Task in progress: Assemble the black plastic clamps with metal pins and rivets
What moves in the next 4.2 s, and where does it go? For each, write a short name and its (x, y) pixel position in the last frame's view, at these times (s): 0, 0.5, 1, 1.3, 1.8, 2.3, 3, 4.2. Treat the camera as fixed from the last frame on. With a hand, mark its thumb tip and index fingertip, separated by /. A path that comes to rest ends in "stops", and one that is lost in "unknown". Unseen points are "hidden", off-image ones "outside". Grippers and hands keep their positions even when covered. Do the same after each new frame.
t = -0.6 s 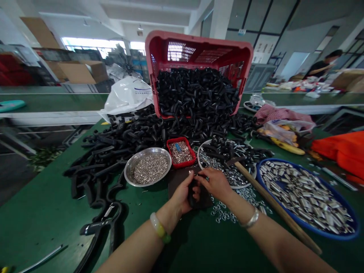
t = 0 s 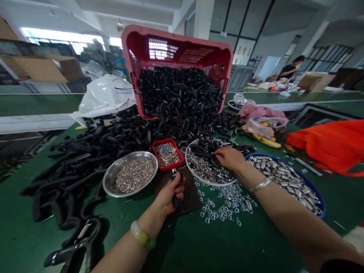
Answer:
black clamp arm with metal fitting: (176, 191) (175, 192) (176, 193) (177, 192) (168, 198) (167, 186) (167, 186) (179, 191)
short black clamp jaw: hidden (235, 163) (234, 162) (228, 152) (207, 167) (178, 187) (180, 182) hidden
left hand: (179, 173)/(181, 177) (181, 176)/(182, 179) (181, 177)/(182, 180) (180, 176)/(183, 179) (169, 178)/(177, 186) (173, 186)/(174, 187) (176, 179)/(175, 184) (181, 203)/(178, 182)
right hand: (220, 154)/(216, 153) (237, 168)/(231, 163) (233, 167)/(228, 163) (224, 157)/(225, 146) (179, 192)/(172, 180) (179, 196)/(180, 187) (181, 180)/(185, 187) (189, 185)/(191, 186)

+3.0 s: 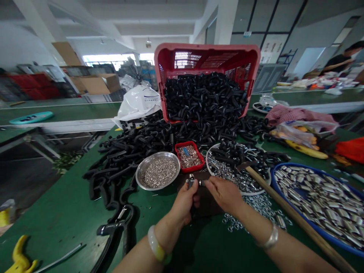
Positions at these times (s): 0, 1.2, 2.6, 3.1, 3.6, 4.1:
black clamp arm with metal fitting: (190, 185) (200, 192) stops
wooden-handled hammer: (280, 200) (280, 200) (280, 200) (280, 200) (267, 186) (270, 192)
left hand: (199, 179)/(197, 184) (202, 205)/(199, 183) (189, 159)/(187, 158) (198, 176)/(199, 176) (202, 181)/(205, 171) (205, 192)/(201, 182)
right hand: (203, 181)/(206, 190) (211, 188)/(212, 189) (272, 192)/(269, 183) (262, 197)/(249, 179) (269, 195)/(263, 181) (270, 195)/(270, 187)

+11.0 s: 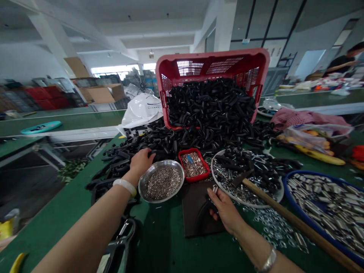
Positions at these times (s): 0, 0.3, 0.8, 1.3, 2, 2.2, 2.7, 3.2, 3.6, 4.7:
black clamp arm with metal fitting: (207, 206) (207, 207) (208, 206) (209, 203) (212, 202) (212, 203) (212, 200) (211, 198) (208, 207) (208, 209)
curved black clamp handle: (151, 152) (171, 161) (172, 157) (174, 152) (204, 189) (207, 183) (209, 183) (207, 182) (209, 186) (201, 190)
left hand: (155, 154)/(151, 151) (175, 165)/(176, 157) (174, 170)/(178, 165) (178, 157)/(175, 154) (201, 174)/(204, 182) (205, 178)/(207, 185) (206, 171)/(208, 183) (222, 208)/(204, 178) (214, 224)/(205, 185) (194, 168)/(192, 167)
right hand: (207, 190)/(207, 195) (208, 190)/(207, 196) (209, 190)/(207, 195) (209, 189)/(208, 194) (210, 185)/(207, 186) (210, 186)/(209, 190) (207, 185)/(205, 186) (210, 183)/(207, 184) (206, 168)/(206, 170) (212, 186)/(209, 182)

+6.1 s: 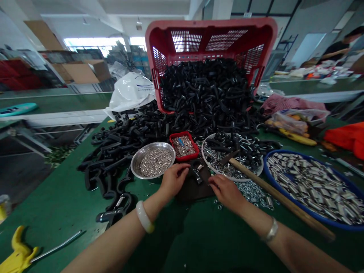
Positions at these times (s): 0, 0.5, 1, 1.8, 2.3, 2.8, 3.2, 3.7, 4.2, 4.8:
black clamp arm with metal fitting: (197, 177) (197, 177) (197, 177) (197, 177) (198, 176) (198, 172) (192, 175) (193, 173) (190, 172) (190, 172)
curved black clamp handle: (195, 164) (195, 164) (195, 164) (196, 163) (196, 163) (193, 168) (187, 167) (191, 164) stops
small blue-handled tool: (181, 142) (181, 142) (181, 142) (181, 142) (181, 142) (181, 142) (181, 142) (181, 142) (186, 135) (207, 156)
left hand: (187, 169)/(190, 167) (192, 165)/(190, 165) (193, 164)/(191, 165) (196, 171)/(193, 169) (199, 184)/(195, 168) (192, 173)/(195, 165) (186, 172)/(185, 176) (188, 170)/(188, 163) (189, 172)/(187, 160) (187, 171)/(187, 159)
right hand: (214, 185)/(208, 183) (207, 162)/(204, 162) (205, 160)/(205, 161) (207, 169)/(202, 164) (207, 170)/(201, 165) (206, 166)/(202, 161) (198, 168)/(199, 169) (192, 151)/(192, 153) (186, 142)/(185, 139) (201, 161)/(203, 159)

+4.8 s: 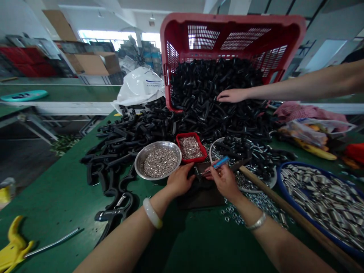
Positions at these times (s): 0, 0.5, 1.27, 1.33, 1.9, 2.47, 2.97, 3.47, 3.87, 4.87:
small blue-handled tool: (219, 163) (219, 166) (215, 162) (214, 162) (192, 138) stops
left hand: (194, 176)/(194, 163) (194, 176)/(193, 163) (193, 176)/(193, 163) (193, 176)/(193, 163) (170, 163)/(170, 159) (161, 163)/(159, 164) (163, 164)/(163, 164) (194, 180)/(193, 179) (195, 177)/(193, 176) (194, 177)/(193, 176)
right hand: (211, 167)/(212, 165) (208, 171)/(209, 168) (207, 167)/(208, 165) (207, 165)/(208, 162) (189, 149)/(192, 149) (169, 160)/(169, 160) (170, 159)/(171, 159) (215, 174)/(211, 174) (214, 173)/(208, 171) (215, 176)/(208, 174)

